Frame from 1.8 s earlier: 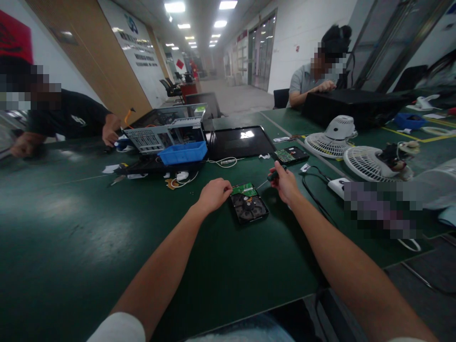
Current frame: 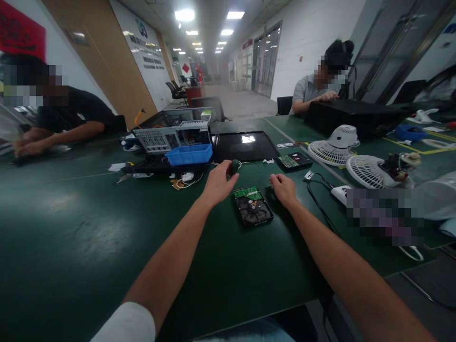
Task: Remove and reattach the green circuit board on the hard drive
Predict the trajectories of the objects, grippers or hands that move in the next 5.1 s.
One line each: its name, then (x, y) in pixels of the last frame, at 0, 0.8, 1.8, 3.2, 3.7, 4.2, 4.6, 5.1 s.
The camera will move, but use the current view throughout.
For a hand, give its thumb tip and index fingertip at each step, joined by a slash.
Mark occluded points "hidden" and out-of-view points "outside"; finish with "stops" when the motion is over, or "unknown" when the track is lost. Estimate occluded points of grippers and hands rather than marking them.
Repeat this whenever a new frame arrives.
left hand: (237, 174)/(237, 167) (235, 175)/(234, 162) (233, 173)/(231, 158) (235, 174)/(233, 159) (240, 173)/(239, 158) (243, 161)/(242, 161) (236, 160)/(238, 163) (238, 162)/(240, 165)
right hand: (271, 175)/(270, 180) (257, 170)/(258, 177) (251, 185)/(250, 182) stops

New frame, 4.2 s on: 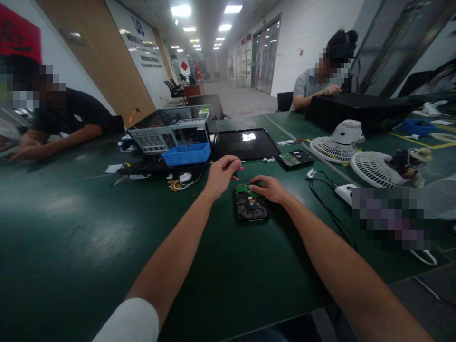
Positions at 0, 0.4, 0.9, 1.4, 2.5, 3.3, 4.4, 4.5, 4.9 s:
left hand: (241, 161)/(240, 161) (234, 160)/(236, 163) stops

